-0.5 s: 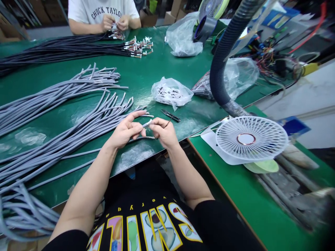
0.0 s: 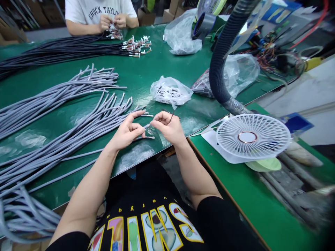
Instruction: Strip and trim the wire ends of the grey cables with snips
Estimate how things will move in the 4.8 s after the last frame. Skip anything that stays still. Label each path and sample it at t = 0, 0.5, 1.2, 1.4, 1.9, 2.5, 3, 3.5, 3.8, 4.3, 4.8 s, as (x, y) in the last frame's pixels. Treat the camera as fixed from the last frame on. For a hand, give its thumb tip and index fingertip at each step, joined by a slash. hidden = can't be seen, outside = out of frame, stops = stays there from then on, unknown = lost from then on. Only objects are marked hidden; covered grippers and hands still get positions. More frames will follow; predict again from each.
black snips: (170, 115) (170, 115) (170, 115) (170, 115) (170, 115) (170, 115) (170, 115) (169, 114) (169, 113) (174, 116) (159, 133)
thin black tube: (171, 119) (161, 122) (158, 126) (162, 121) (162, 118) (158, 122) (158, 120) stops
left hand: (147, 128)/(144, 113) (144, 124)/(141, 110) (145, 123)/(142, 123) (143, 122)/(140, 122) (142, 121)/(140, 121) (142, 120)/(142, 115) (146, 121)/(143, 123) (142, 120)/(140, 122) (143, 120)/(144, 124) (149, 125)/(150, 128) (151, 127)/(150, 130)
right hand: (149, 122)/(153, 124) (146, 122)/(142, 121) (144, 124)/(146, 130) (146, 123)/(145, 126) (142, 125)/(142, 126) (142, 120)/(141, 127) (148, 125)/(147, 129) (160, 119)/(159, 115) (173, 116)/(170, 112) (170, 121)/(170, 119) (158, 137)/(156, 139)

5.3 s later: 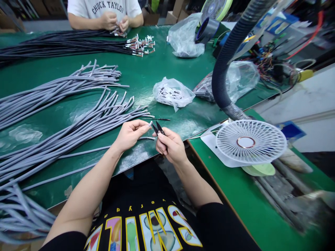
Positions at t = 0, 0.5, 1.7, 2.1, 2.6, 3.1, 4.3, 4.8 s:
grey cable: (84, 168) (83, 168) (83, 166) (82, 166) (83, 166) (84, 165) (90, 162) (90, 161)
black snips: (159, 130) (171, 127) (169, 131) (163, 120) (164, 125) (162, 123) (166, 136) (163, 140)
left hand: (153, 126)/(152, 129) (157, 132)/(155, 136) (155, 134)/(155, 135) (156, 139)/(153, 142) (151, 135)/(146, 138) (149, 132)/(147, 137) (156, 132)/(149, 134) (159, 136)/(151, 138)
right hand: (158, 132)/(156, 135) (160, 129)/(157, 125) (157, 132)/(152, 129) (153, 129)/(156, 131) (150, 129)/(149, 130) (150, 122)/(152, 127) (162, 140)/(156, 130) (163, 144)/(156, 140)

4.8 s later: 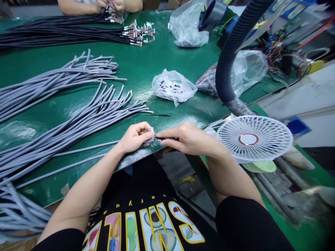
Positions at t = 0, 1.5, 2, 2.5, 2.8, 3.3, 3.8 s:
grey cable: (84, 161) (83, 161) (85, 161) (82, 163) (82, 162) (80, 167) (80, 159)
black snips: (161, 139) (173, 128) (178, 95) (179, 93) (189, 102) (170, 124) (155, 130)
small plastic bag of white sleeves: (174, 86) (174, 86) (174, 86) (171, 86) (178, 96) (183, 97) (183, 97)
left hand: (157, 133)/(149, 135) (155, 129)/(149, 131) (155, 128)/(153, 123) (158, 135)/(152, 132) (155, 133)/(150, 132) (154, 131)/(151, 132) (147, 134)/(145, 135)
right hand: (162, 142)/(154, 138) (157, 136)/(156, 134) (164, 101)/(166, 105) (180, 98)/(181, 93) (188, 106)/(189, 103) (154, 128)/(151, 126) (148, 132)/(145, 131)

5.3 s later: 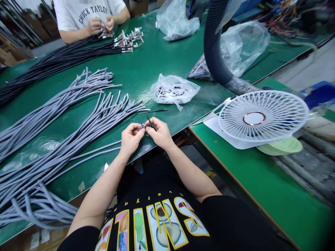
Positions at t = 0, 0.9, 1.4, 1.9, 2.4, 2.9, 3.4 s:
grey cable: (92, 156) (114, 154) (114, 154) (114, 156) (103, 157) (86, 162) (84, 161)

